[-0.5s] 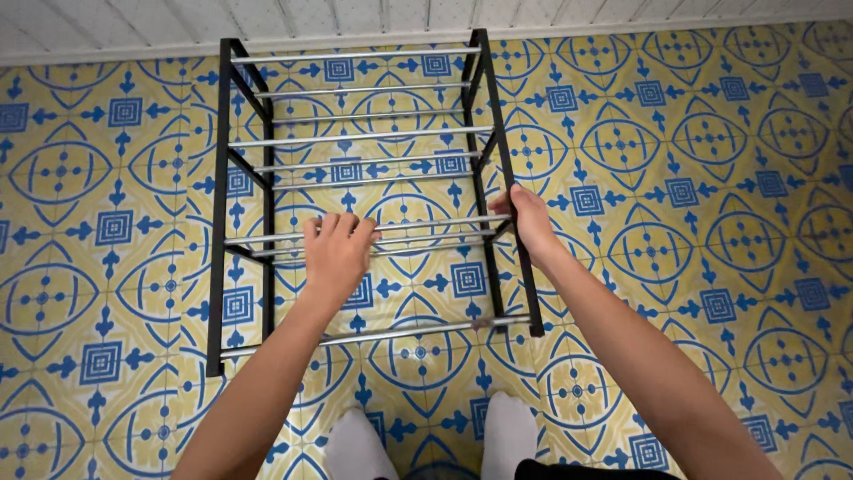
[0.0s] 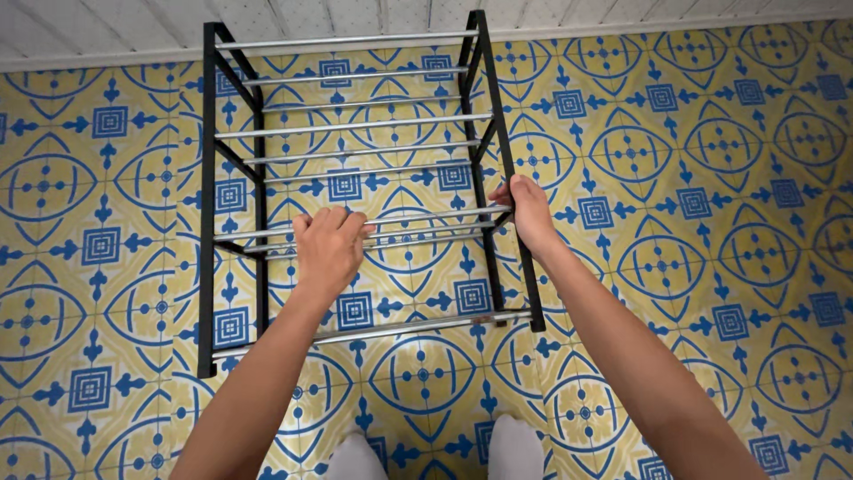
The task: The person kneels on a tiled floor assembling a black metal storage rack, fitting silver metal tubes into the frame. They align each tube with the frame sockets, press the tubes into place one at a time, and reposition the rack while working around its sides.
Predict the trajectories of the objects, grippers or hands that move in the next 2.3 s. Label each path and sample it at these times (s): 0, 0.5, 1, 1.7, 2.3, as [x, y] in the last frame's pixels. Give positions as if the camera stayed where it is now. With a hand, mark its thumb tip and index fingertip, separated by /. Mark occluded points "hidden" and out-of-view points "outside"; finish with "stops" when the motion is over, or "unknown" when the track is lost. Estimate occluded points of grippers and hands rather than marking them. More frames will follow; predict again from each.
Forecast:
left hand: [369, 224]/[362, 226] [373, 218]/[365, 223] [374, 223]/[365, 217] [372, 217]/[370, 224] [371, 244]/[372, 224]
right hand: [517, 176]/[502, 192] [515, 178]/[499, 194] [510, 176]/[497, 196] [512, 177]/[498, 194] [511, 199]/[504, 211]

